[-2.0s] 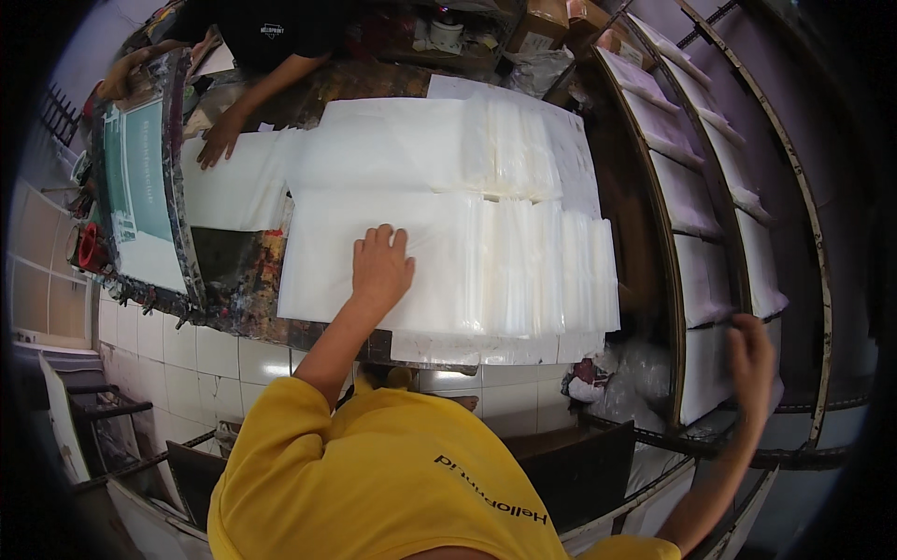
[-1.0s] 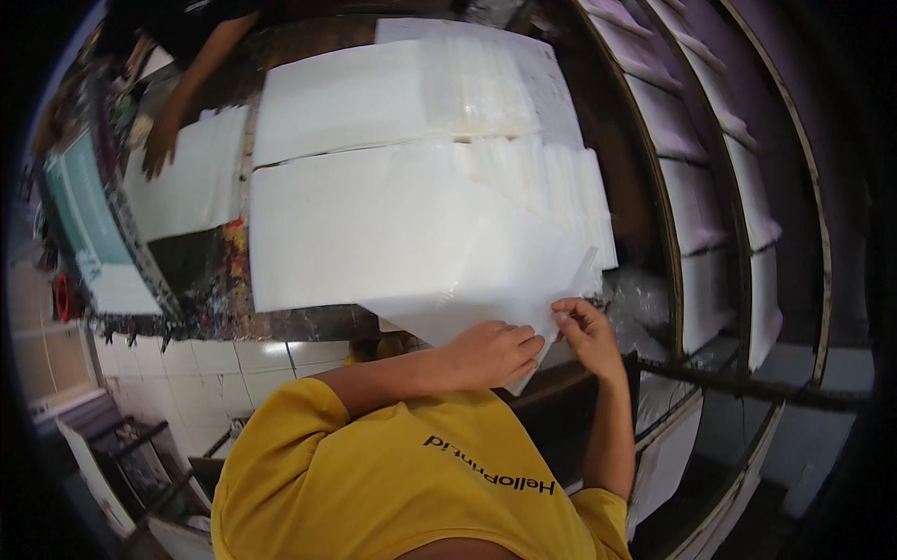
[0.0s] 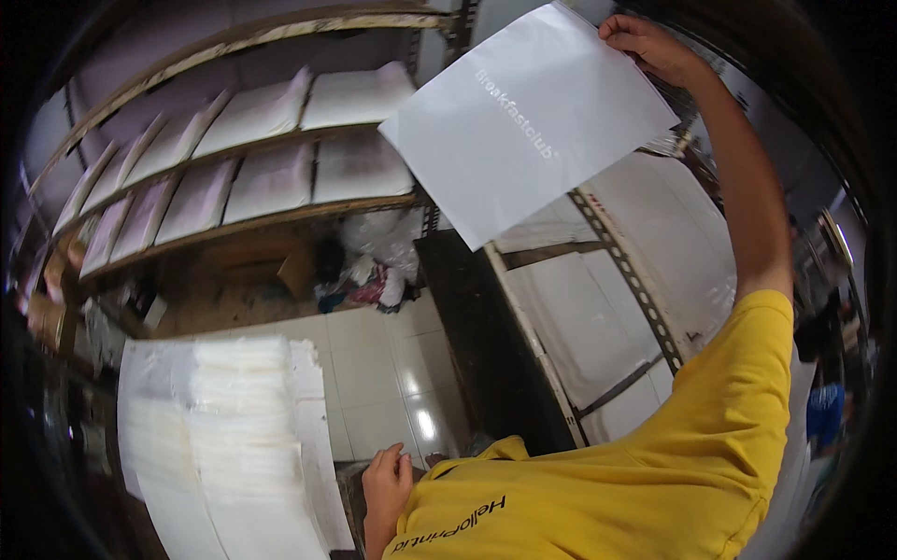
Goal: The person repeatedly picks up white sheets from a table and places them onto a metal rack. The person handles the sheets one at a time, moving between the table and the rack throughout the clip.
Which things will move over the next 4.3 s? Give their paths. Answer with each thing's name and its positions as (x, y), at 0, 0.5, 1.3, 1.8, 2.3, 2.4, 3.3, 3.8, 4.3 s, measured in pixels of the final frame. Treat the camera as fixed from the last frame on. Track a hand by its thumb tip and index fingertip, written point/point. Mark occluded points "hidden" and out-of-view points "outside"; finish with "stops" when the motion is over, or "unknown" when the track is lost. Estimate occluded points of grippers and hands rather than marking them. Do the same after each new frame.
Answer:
translucent white printed plastic sheet: (526, 123) (675, 171) (671, 225) (685, 242) hidden hidden hidden hidden hidden
translucent white printed plastic sheet: hidden hidden hidden hidden hidden hidden outside (298, 521) (333, 486)
left hand: (407, 457)/(402, 447) (417, 452)/(413, 442) (430, 455)/(426, 444) (425, 450)/(421, 441) (398, 503)/(389, 495) (383, 518)/(372, 511) outside (348, 524)/(338, 524) (453, 533)/(444, 531)
right hand: (609, 42)/(604, 41) (736, 193)/(737, 198) (755, 249)/(756, 256) (724, 128)/(726, 128) (321, 308)/(285, 294) (275, 392)/(234, 386) (353, 528)/(344, 523) (332, 530)/(321, 518) (365, 442)/(351, 442)

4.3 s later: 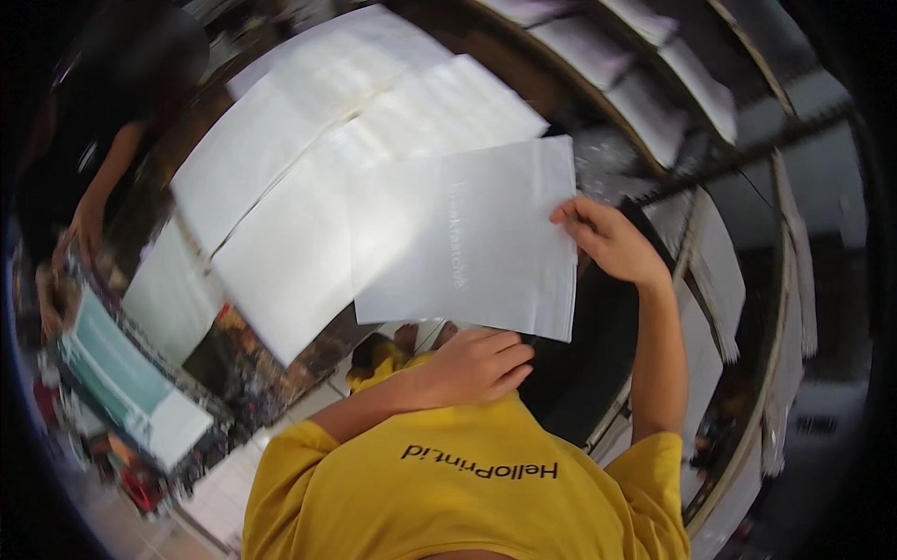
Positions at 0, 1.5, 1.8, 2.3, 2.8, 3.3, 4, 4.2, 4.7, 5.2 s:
translucent white printed plastic sheet: (467, 238) (773, 357) (770, 360) (779, 338) stops
translucent white printed plastic sheet: hidden hidden hidden hidden (174, 288) (256, 277) (379, 261) (405, 266) (492, 256) (781, 460)
left hand: (522, 366)/(520, 357) (486, 312)/(487, 306) (481, 313)/(482, 309) (467, 314)/(467, 307) (349, 306)/(343, 298) (298, 281)/(287, 273) (444, 313)/(440, 298) (476, 319)/(473, 303) (499, 435)/(513, 426) (480, 465)/(489, 457)
right hand: (572, 229)/(556, 221) (789, 419)/(785, 426) (784, 428)/(778, 435) (851, 275)/(850, 278) (581, 159)/(570, 152) (502, 280)/(499, 282) (444, 292)/(437, 278) (477, 285)/(472, 288) (550, 222)/(534, 206) unknown

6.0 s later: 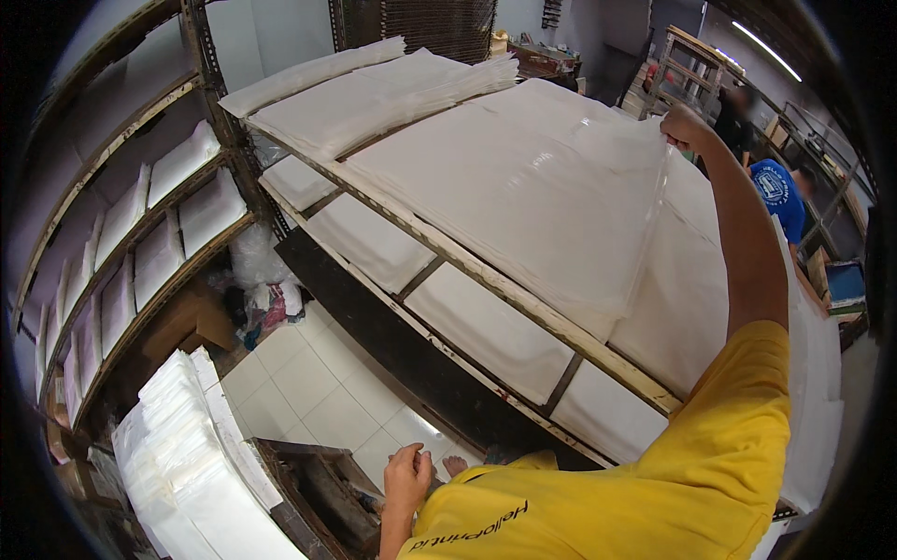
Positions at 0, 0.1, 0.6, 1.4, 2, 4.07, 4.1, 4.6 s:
left hand: (426, 454)/(421, 446) (428, 453)/(423, 444) (421, 447)/(415, 439) (343, 497)/(332, 493) (317, 489)/(310, 484) (293, 506)/(290, 502) (293, 507)/(290, 503) (273, 529)/(268, 529)
right hand: (664, 130)/(666, 135) (664, 133)/(666, 138) (577, 45)/(581, 30) (125, 439)/(106, 428) (451, 449)/(455, 448) (423, 433)/(427, 430) (424, 433)/(429, 430) (416, 419)/(419, 418)

